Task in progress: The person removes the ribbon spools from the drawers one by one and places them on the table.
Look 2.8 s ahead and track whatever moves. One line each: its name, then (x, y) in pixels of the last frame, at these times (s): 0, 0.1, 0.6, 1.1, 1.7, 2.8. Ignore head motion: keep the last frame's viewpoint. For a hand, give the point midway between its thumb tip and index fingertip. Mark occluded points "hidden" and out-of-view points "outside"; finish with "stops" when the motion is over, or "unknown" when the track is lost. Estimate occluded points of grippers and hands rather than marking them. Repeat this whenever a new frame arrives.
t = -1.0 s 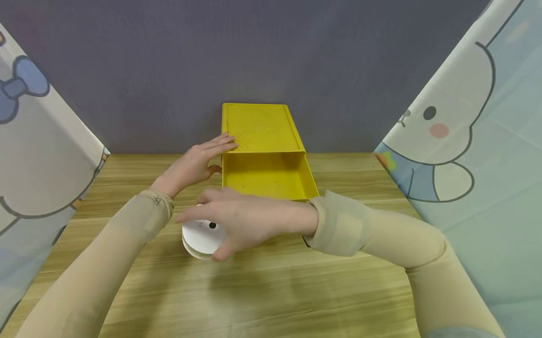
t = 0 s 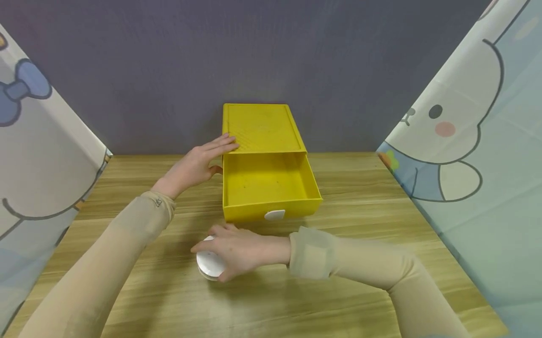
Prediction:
right hand: (201, 275) (201, 276) (204, 276) (204, 278) (204, 282) (212, 277)

